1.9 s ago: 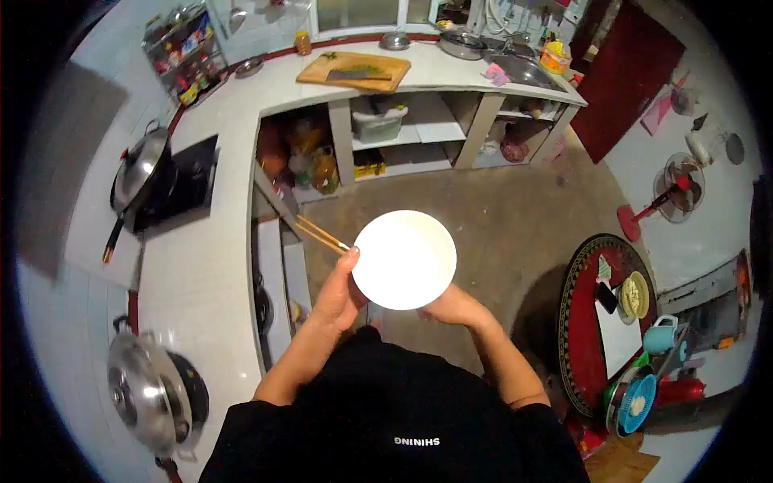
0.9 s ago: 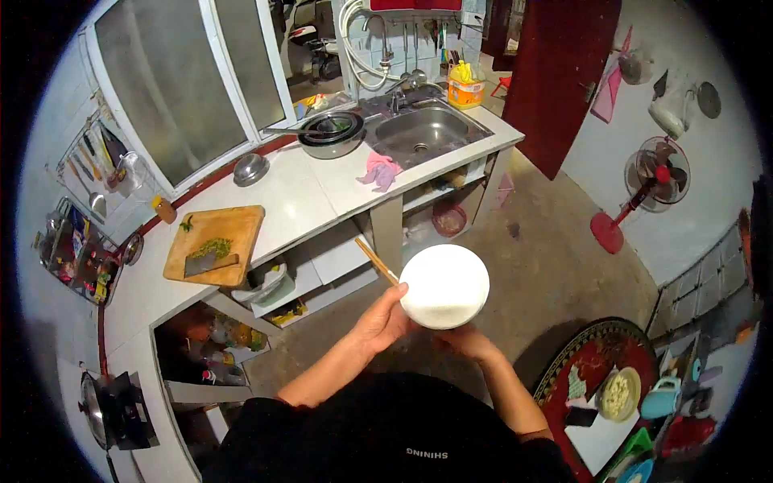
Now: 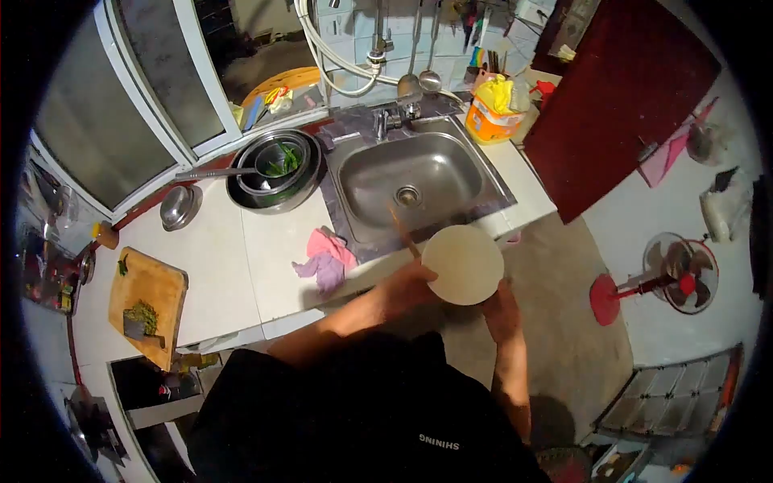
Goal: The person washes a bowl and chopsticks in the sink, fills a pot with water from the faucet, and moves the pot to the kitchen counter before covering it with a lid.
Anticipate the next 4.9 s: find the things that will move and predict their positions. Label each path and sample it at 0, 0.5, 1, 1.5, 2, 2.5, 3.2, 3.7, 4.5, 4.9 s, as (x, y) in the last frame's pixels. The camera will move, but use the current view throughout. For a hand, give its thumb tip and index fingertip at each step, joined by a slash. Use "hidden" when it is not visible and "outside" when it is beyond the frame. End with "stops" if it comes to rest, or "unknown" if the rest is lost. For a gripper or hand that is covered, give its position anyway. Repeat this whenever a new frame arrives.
white ceramic bowl: (461, 264) (423, 160) (416, 143) (404, 142) (404, 140) (397, 152) (402, 157) (404, 150) stops
pair of wooden chopsticks: (406, 235) (387, 168) (385, 153) (375, 151) (375, 143) (367, 162) (370, 152) (373, 156) (375, 146) (375, 156)
left hand: (436, 271)/(457, 258) (420, 176)/(416, 168) (414, 151)/(412, 151) (397, 142)/(397, 149) (395, 134)/(397, 140) (388, 157)/(388, 159) (388, 151)/(390, 155) (389, 148)/(394, 152) stops
right hand: (504, 280)/(483, 267) (453, 142)/(440, 158) (410, 112)/(413, 120) (398, 108)/(402, 116) (416, 155)/(416, 153) (406, 166)/(401, 162) (412, 171)/(406, 165) (402, 169)/(398, 164) (415, 170)/(410, 163) (416, 174)/(407, 165)

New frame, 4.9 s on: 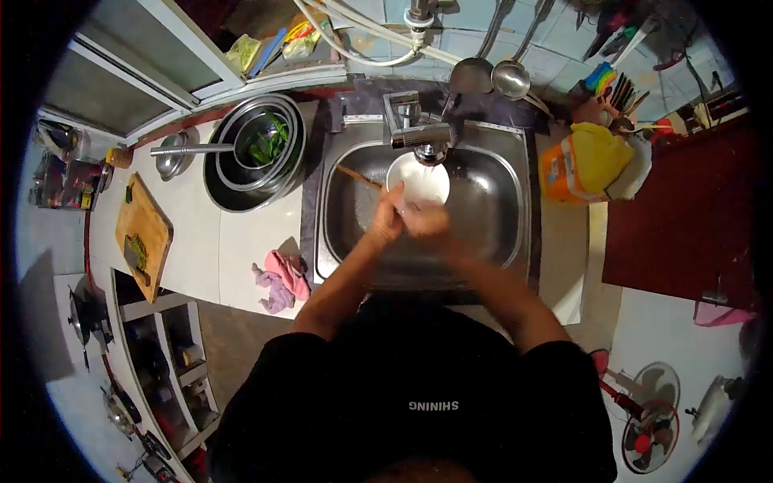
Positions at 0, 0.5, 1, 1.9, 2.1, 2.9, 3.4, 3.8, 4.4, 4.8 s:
white ceramic bowl: (418, 182) (424, 185) (420, 201) (408, 182) (410, 197) (427, 209) (429, 193) (422, 190) (421, 194) (431, 211)
pair of wooden chopsticks: (368, 182) (370, 175) (368, 181) (355, 199) (359, 216) (367, 184) (392, 192) (390, 181) (390, 185) (391, 195)
left hand: (395, 178)/(406, 178) (387, 173)/(411, 179) (401, 190)/(408, 192) (383, 176)/(391, 172) (383, 191)/(393, 186) (400, 195)/(402, 194) (409, 186)/(416, 199) (399, 193)/(410, 191) (400, 197)/(408, 200) (394, 194)/(399, 197)
right hand: (419, 223)/(411, 207) (404, 212)/(409, 200) (429, 173)/(422, 181) (404, 197)/(404, 176) (425, 189)/(428, 178) (451, 181)/(436, 187) (408, 210)/(411, 216) (410, 221)/(408, 214) (423, 220)/(416, 194) (440, 201)/(430, 202)

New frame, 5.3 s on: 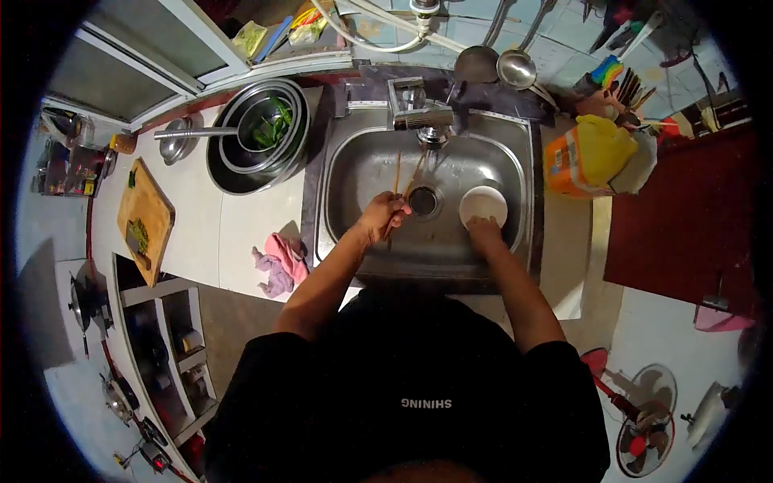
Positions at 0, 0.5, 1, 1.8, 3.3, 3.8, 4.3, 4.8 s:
pair of wooden chopsticks: (401, 191) (416, 199) (409, 191) (415, 194) (411, 190) (417, 197) (407, 193) (414, 197)
left hand: (402, 201)/(406, 198) (410, 203)/(418, 214) (402, 205)/(408, 212) (402, 214)/(397, 217) (399, 202)/(408, 216) (403, 213)/(408, 228) (398, 208)/(395, 210) (403, 215)/(412, 228)
right hand: (469, 230)/(471, 226) (421, 171)/(413, 173) (409, 170)/(404, 177) (435, 158)/(426, 161) (419, 167)/(410, 172) (432, 155)/(425, 160) (430, 159)/(423, 159) (429, 148)/(424, 155)

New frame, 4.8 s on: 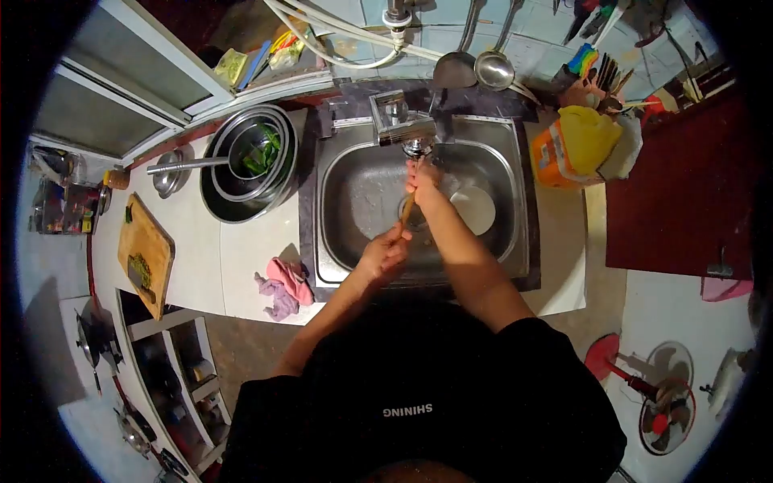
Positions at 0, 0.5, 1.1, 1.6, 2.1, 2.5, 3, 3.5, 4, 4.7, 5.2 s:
pair of wooden chopsticks: (407, 209) (407, 213) (402, 213) (405, 192) (420, 182) (403, 207) (416, 212) (407, 187) (413, 184) (419, 193) (420, 185)
left hand: (398, 228)/(408, 239) (399, 235)/(400, 251) (393, 228)/(401, 243) (397, 202)/(406, 211) (405, 200)/(414, 207) (403, 232)/(407, 236) (405, 236)/(407, 246) (406, 200)/(407, 206) (407, 199)/(414, 204) (415, 213)/(419, 225) (430, 163)/(431, 157)
right hand: (417, 158)/(413, 166) (421, 164)/(417, 168) (418, 156)/(406, 163) (426, 158)/(419, 157) (443, 147)/(439, 146) (410, 169)/(405, 174) (428, 161)/(436, 174) (416, 157)/(411, 160) (421, 152)/(417, 156) (433, 148)/(426, 161) (423, 142)/(426, 130)

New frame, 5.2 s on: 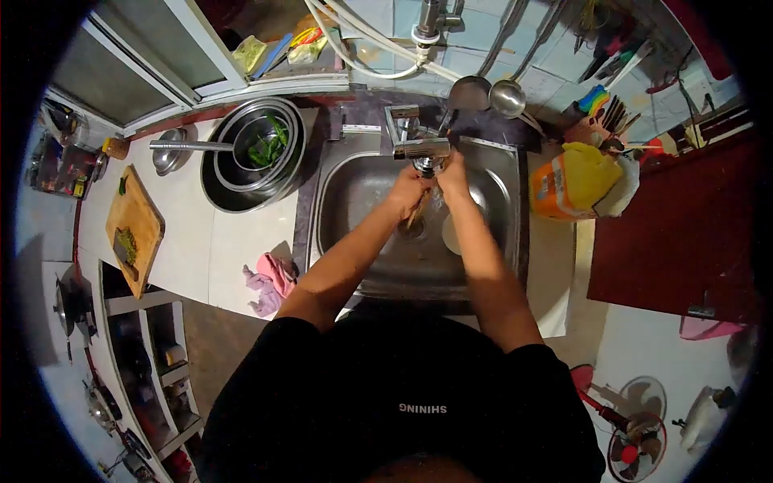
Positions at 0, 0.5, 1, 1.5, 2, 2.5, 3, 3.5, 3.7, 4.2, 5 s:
white ceramic bowl: (452, 234) (452, 234) (452, 234) (465, 239) (435, 244) (425, 256) (273, 273) (187, 216) (181, 199) (190, 193) (190, 193)
pair of wooden chopsticks: (422, 200) (403, 215) (385, 221) (381, 227) (377, 229) (355, 243) (201, 252) (153, 268) (153, 237) (164, 198) (145, 238)
left hand: (435, 180)/(437, 175) (402, 215)/(405, 232) (374, 234)/(377, 253) (375, 246)/(379, 251) (364, 246)/(357, 244) (344, 253)/(344, 247) (215, 277)/(229, 277) (159, 292)/(165, 288) (157, 261)/(162, 256) (170, 217)/(169, 209) (177, 275)/(182, 276)
right hand: (430, 159)/(435, 148) (416, 175)/(407, 181) (437, 132)/(439, 127) (482, 231)/(486, 224) (440, 227)/(428, 233) (431, 234)/(419, 241) (328, 252)/(323, 255) (210, 216)/(217, 217) (198, 201)/(204, 205) (195, 246)/(202, 247) (220, 251)/(216, 247)

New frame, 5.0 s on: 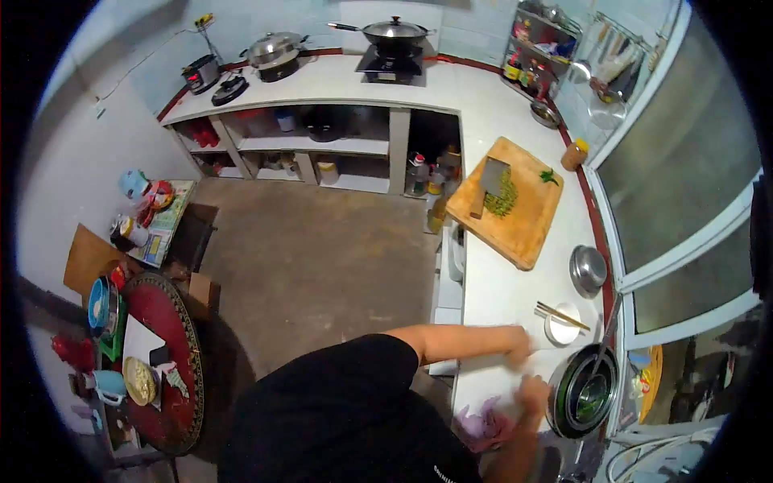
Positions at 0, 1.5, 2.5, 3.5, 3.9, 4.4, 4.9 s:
domed steel pot lid: (272, 47) (272, 47) (275, 42) (339, 94) (331, 83) (327, 93) (327, 93)
large steel pot with black handles: (277, 62) (277, 62) (277, 62) (277, 62) (277, 62) (281, 58) (277, 46)
left hand: (523, 360)/(517, 358) (248, 65)/(249, 59) (272, 25)/(270, 23) (328, 68)/(332, 64) (315, 54)/(321, 48) (243, 48)/(243, 50) (249, 27)/(253, 28)
right hand: (525, 386)/(531, 386) (270, 70)/(271, 72) (287, 54)/(287, 58) (346, 64)/(346, 66) (332, 48)/(332, 51) (308, 35)/(306, 38) (292, 21)/(293, 23)

